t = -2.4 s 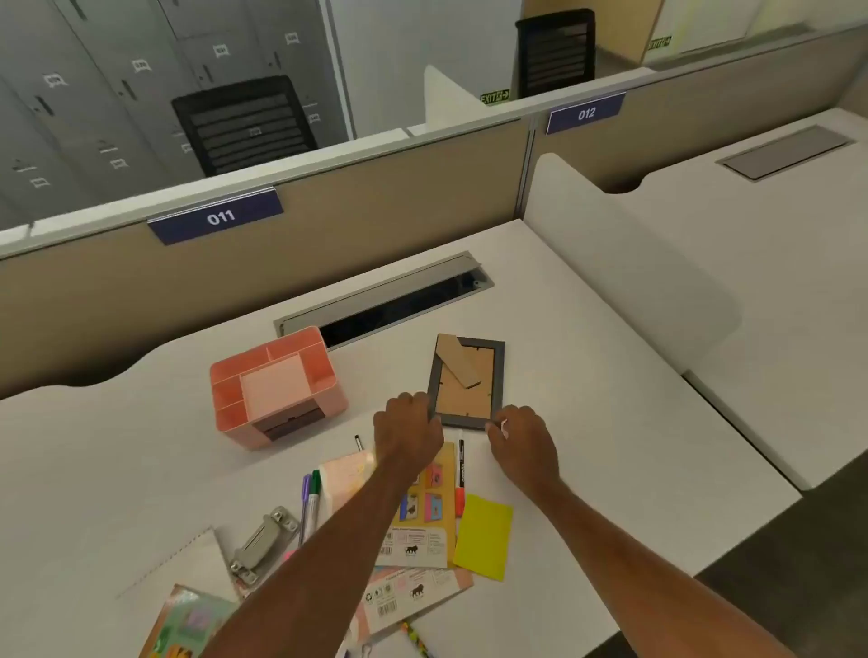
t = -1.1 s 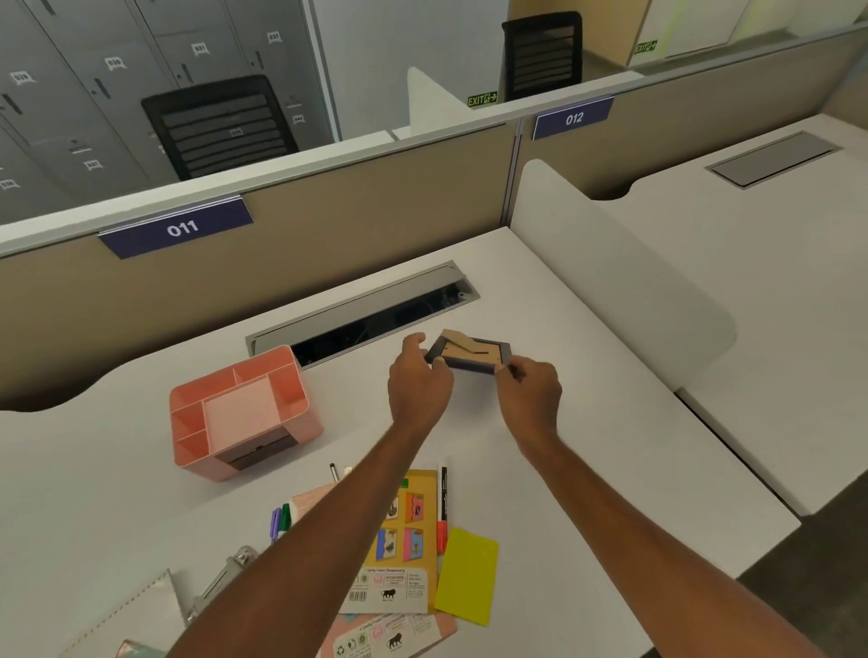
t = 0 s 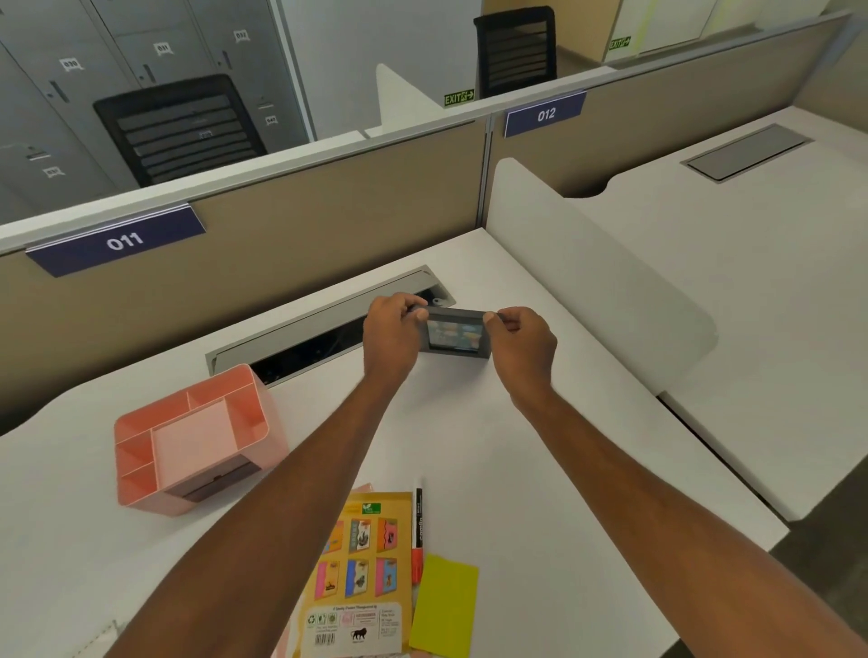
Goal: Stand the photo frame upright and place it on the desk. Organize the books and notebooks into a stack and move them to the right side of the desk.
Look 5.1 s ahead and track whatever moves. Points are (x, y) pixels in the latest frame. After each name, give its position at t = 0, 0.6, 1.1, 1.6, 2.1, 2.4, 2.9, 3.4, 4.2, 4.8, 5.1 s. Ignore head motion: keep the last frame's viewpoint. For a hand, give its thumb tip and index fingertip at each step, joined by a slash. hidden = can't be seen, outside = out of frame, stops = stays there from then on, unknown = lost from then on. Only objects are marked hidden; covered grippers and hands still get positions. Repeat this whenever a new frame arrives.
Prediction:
black photo frame: (454, 332) (456, 319) stops
left hand: (417, 311)/(425, 306) (419, 288)/(427, 290) (414, 295)/(423, 287) (413, 294)/(423, 286) (419, 300)/(422, 302) (417, 316)/(422, 320) (415, 334)/(418, 332) (410, 364)/(408, 359) (361, 488)/(334, 448) outside/(282, 606) outside/(268, 639)
right hand: (497, 314)/(500, 318) (498, 287)/(503, 297) (510, 265)/(484, 304) (490, 272)/(467, 303) (492, 303)/(474, 307) (490, 304)/(472, 311) (498, 299)/(478, 316) (522, 323)/(506, 336) (376, 503)/(386, 454) outside/(299, 629) outside

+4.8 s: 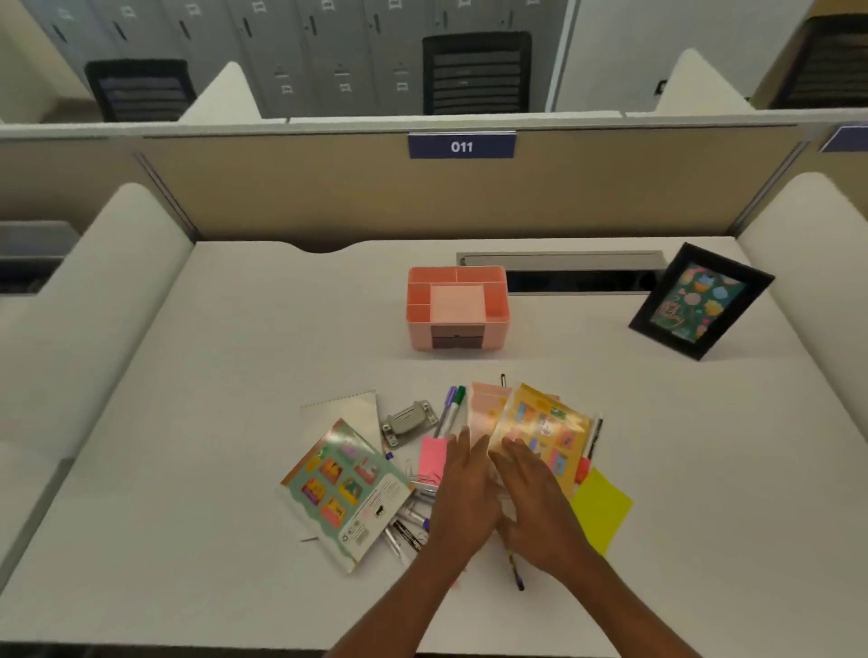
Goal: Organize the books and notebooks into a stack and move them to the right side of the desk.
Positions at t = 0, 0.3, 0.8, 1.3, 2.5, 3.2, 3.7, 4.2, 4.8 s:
pink illustrated notebook: (488, 421) (488, 421) (486, 442) (493, 449) (503, 492) (498, 511) (468, 511) (348, 517) (348, 517)
green and grey ARUNS notebook: (347, 493) (347, 493) (347, 493) (347, 493) (347, 493) (347, 493) (347, 493) (338, 476) (326, 469)
left hand: (485, 475)/(489, 436) (478, 478)/(483, 446) (469, 460)/(460, 440) (473, 451)/(487, 439) (458, 498)/(460, 492) (430, 499)/(446, 492) (387, 491)/(393, 480) (367, 497)/(335, 469) (351, 476)/(323, 452)
right hand: (492, 510)/(496, 456) (480, 537)/(488, 472) (484, 533)/(488, 476) (490, 529)/(500, 470) (533, 522)/(543, 486) (538, 528)/(541, 516) (512, 494)/(519, 478) (374, 464)/(382, 471) (359, 439)/(360, 451)

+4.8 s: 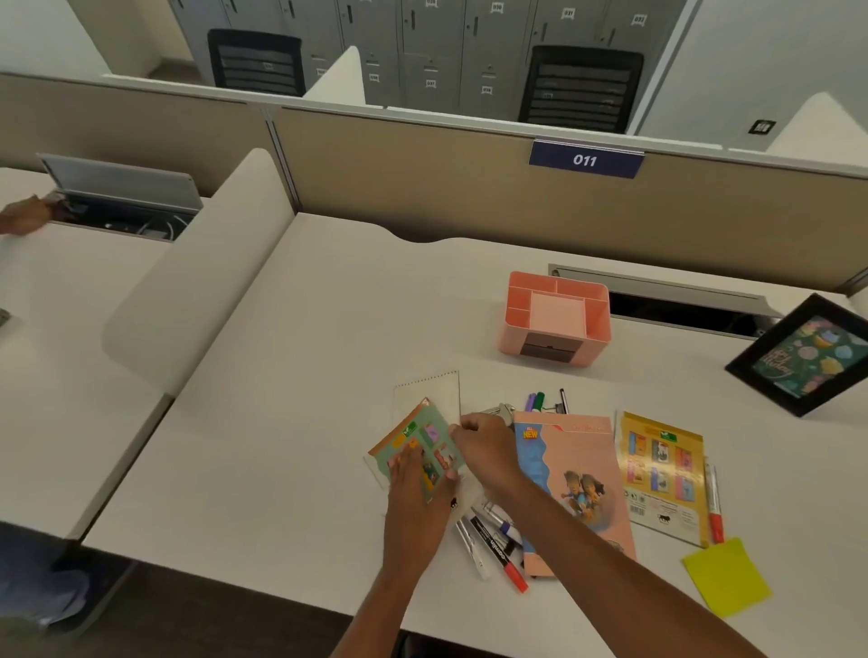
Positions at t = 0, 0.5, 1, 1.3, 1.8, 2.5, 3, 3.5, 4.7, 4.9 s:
green and grey ARUNS notebook: (418, 453) (433, 458) (409, 472) (431, 493) (433, 492) (431, 494) (431, 494) (432, 490) (472, 480) (533, 496)
white spiral notepad: (431, 397) (452, 438) (512, 447) (560, 474) (585, 505) (575, 510) (592, 451) stops
left hand: (450, 465)/(417, 436) (450, 477)/(431, 421) (395, 475)/(395, 452) (412, 493)/(408, 476) (400, 478)/(384, 464) (512, 549)/(545, 542) (507, 540)/(523, 532) (416, 512)/(402, 489) (428, 500)/(426, 477) (490, 516)/(489, 479)
right hand: (455, 431)/(457, 443) (460, 422)/(451, 418) (559, 434)/(545, 428) (608, 463)/(594, 451) (625, 495)/(620, 485) (611, 487)/(604, 479) (585, 503)/(590, 482) (474, 502)/(472, 472) (527, 501)/(523, 457) (587, 518)/(583, 483)

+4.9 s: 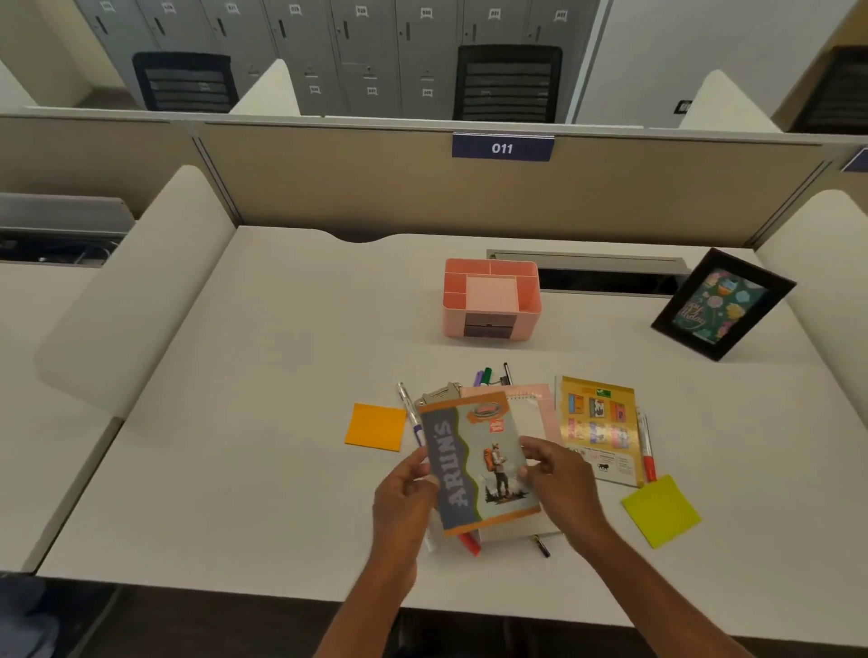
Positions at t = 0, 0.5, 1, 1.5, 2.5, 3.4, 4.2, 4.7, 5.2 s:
pink illustrated notebook: (542, 410) (542, 410) (542, 410) (542, 410) (542, 410) (542, 410) (636, 416) (661, 408) (796, 385)
yellow notebook: (599, 429) (599, 429) (610, 421) (609, 417) (594, 374) (521, 475) (519, 481) (538, 472) (657, 450)
green and grey ARUNS notebook: (479, 461) (513, 481) (499, 470) (499, 470) (499, 470) hidden hidden hidden hidden
white spiral notepad: (528, 421) (528, 421) (528, 421) (528, 421) (528, 421) (528, 421) (513, 408) (538, 396) (657, 375)
left hand: (434, 482)/(432, 449) (477, 493)/(478, 466) (598, 448)/(591, 420) (618, 454)/(607, 434) (617, 393)/(596, 388) (488, 462)/(478, 457) (481, 472)/(484, 469) (495, 468)/(490, 450) (610, 442)/(617, 429)
right hand: (528, 473)/(522, 442) (549, 491)/(553, 466) (608, 465)/(626, 447) (631, 450)/(638, 453) (600, 424)/(598, 408) (558, 483)/(558, 470) (547, 478)/(563, 473) (572, 472)/(587, 453) (691, 450)/(708, 428)

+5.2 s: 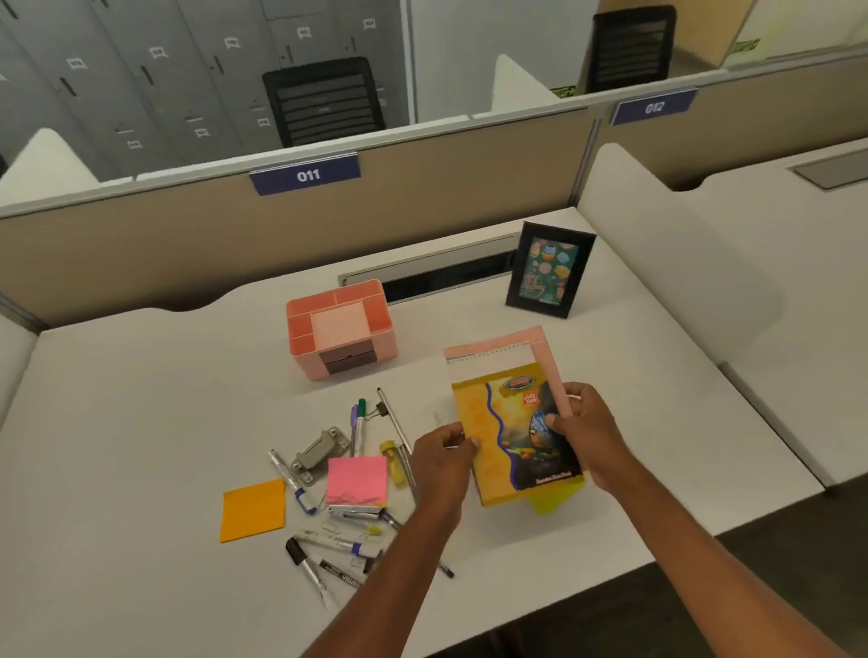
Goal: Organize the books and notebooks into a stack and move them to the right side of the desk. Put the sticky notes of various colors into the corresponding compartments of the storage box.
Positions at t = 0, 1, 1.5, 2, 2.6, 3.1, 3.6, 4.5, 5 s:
pink illustrated notebook: (545, 364) (623, 348) (616, 343) (615, 343) (616, 346) stops
yellow notebook: (517, 431) (612, 400) (605, 401) (604, 395) (603, 394) (606, 381) stops
white spiral notepad: (492, 362) (581, 348) (578, 350) (577, 346) stops
yellow-green sticky note pad: (552, 499) (552, 499) (552, 499) (552, 499) (552, 499) (552, 499) (535, 478) (490, 476) (435, 422)
left hand: (474, 440)/(477, 425) (583, 411)/(589, 407) (588, 414)/(595, 407) (578, 415)/(590, 407) (578, 437)/(582, 435) (552, 422)/(550, 410) (500, 475)/(497, 450) (468, 481)/(480, 463) (408, 417)/(413, 412)
right hand: (548, 418)/(556, 392) (633, 384)/(640, 386) (628, 467)/(634, 378) (624, 445)/(635, 375) (622, 449)/(644, 378) (605, 454)/(621, 378) (513, 500)/(542, 430) (479, 507)/(491, 444) (456, 404)/(448, 399)

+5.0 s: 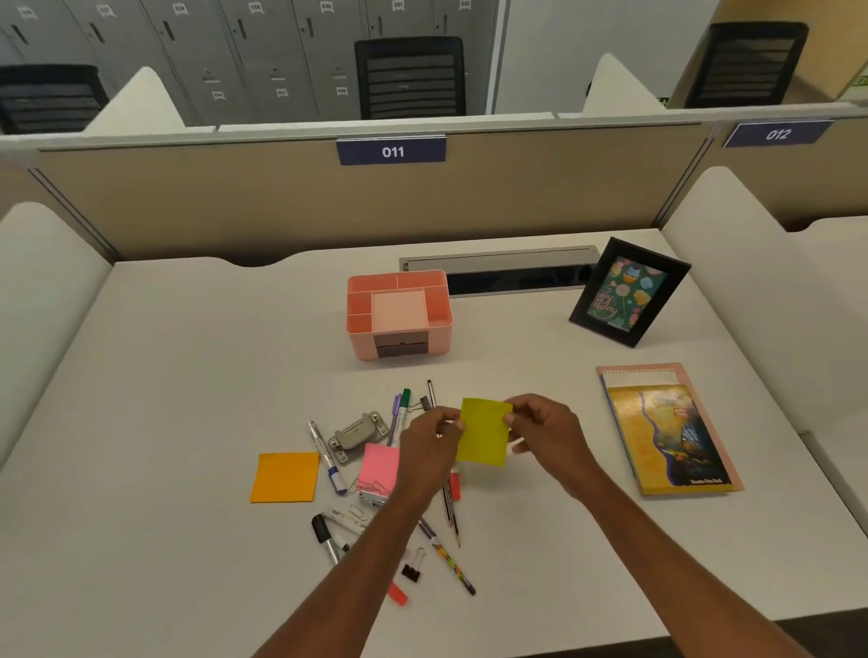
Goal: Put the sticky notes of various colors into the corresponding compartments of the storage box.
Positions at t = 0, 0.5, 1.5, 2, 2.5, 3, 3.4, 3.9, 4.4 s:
yellow-green sticky note pad: (484, 431) (433, 319) (416, 263) (423, 282) stops
pink sticky note pad: (380, 469) (380, 469) (380, 469) (380, 469) (380, 469) (380, 469) (408, 474) (413, 455) (414, 366)
left hand: (458, 421)/(464, 417) (411, 301)/(412, 299) (389, 251)/(393, 249) (405, 278)/(403, 274) (404, 276)/(402, 270) (394, 375)/(394, 364) (408, 457)/(410, 434) (408, 433)/(407, 432) (388, 359)/(389, 348)
right hand: (511, 419)/(503, 411) (456, 297)/(451, 294) (436, 248)/(430, 250) (442, 278)/(439, 278) (437, 283)/(438, 270) (409, 383)/(416, 356) (419, 455)/(418, 429) (423, 459)/(424, 436) (441, 361)/(432, 355)

